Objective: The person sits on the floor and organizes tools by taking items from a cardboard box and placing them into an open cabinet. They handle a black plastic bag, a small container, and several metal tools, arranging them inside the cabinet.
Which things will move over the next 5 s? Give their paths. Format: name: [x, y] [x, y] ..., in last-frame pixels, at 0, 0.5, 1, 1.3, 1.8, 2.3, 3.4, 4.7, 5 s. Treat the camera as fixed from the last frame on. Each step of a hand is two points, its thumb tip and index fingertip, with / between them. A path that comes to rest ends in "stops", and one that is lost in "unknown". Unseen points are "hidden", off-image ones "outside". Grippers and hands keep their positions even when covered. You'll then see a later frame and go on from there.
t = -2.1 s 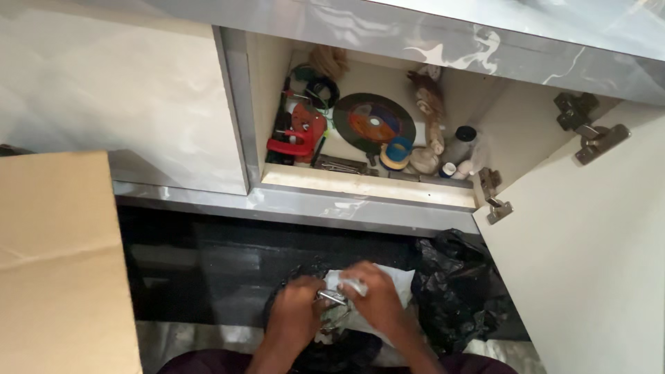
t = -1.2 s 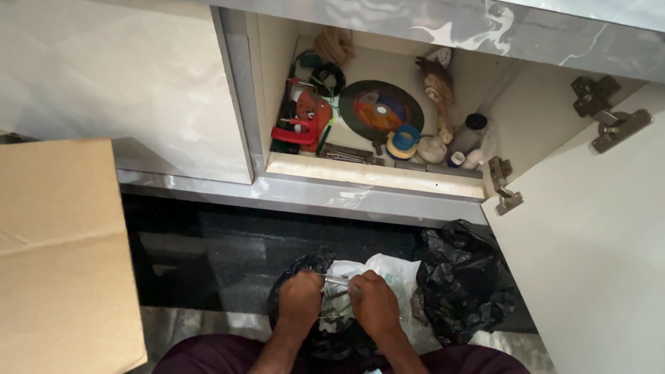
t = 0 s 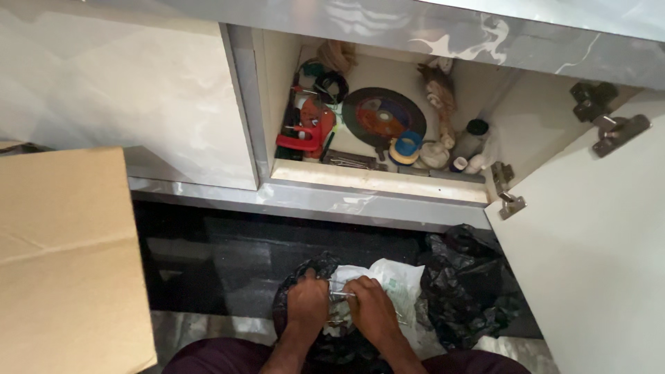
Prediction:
long silver metal bolt: [341, 293] [343, 287] [346, 292] [349, 289] [345, 287] [344, 277] [368, 227] [350, 160] [347, 160]
left hand: [320, 291]/[320, 290] [321, 295]/[320, 288] [330, 301]/[325, 283] [333, 283]/[331, 280] [329, 273]/[322, 273] [330, 271]/[330, 277] [334, 192]/[327, 158] [337, 183]/[330, 156] [337, 183]/[326, 149]
right hand: [349, 295]/[348, 292] [353, 297]/[350, 284] [356, 299]/[352, 287] [357, 299]/[353, 286] [365, 298]/[359, 282] [353, 281]/[353, 274] [377, 240]/[374, 233] [367, 164]/[364, 160] [365, 163]/[364, 159]

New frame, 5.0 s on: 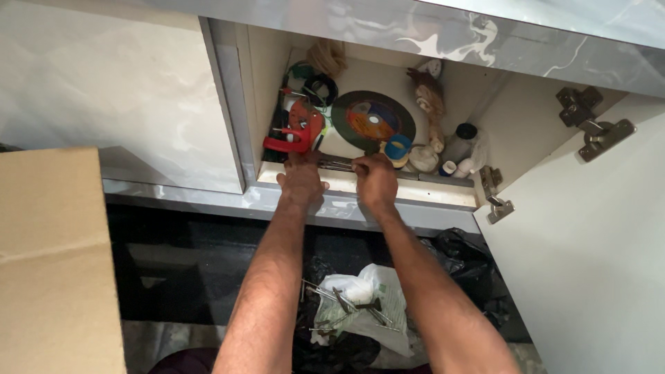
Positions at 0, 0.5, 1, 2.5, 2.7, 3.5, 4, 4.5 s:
silver metal bolt: hidden hidden hidden [339, 298] [342, 294] [331, 280] [318, 282] [327, 283]
left hand: [328, 188]/[318, 153] [327, 188]/[321, 161] [332, 189]/[321, 173] [337, 300]/[335, 292] [334, 297]/[332, 287] [335, 284]/[342, 286] [322, 278]/[318, 267] [312, 269]/[320, 269]
right hand: [356, 168]/[355, 163] [353, 168]/[350, 162] [360, 169]/[352, 162] [359, 310]/[354, 302] [359, 303]/[355, 299] [346, 302]/[345, 288] [347, 304]/[346, 296] [340, 301]/[341, 285]

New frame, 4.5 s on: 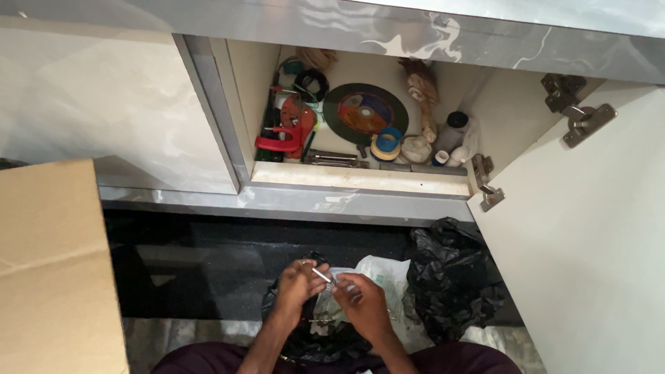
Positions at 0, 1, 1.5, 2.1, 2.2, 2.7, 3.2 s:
silver metal bolt: [323, 276] [358, 254] [366, 182] [355, 164] [354, 161] [347, 149] [345, 150]
left hand: [308, 264]/[316, 264] [327, 236]/[304, 189] [321, 230]/[303, 175] stops
right hand: [335, 293]/[336, 278] [366, 263]/[367, 257] [375, 196]/[381, 194] [367, 152]/[372, 149] [369, 148]/[370, 148] [358, 140]/[357, 138] [352, 140]/[357, 135]

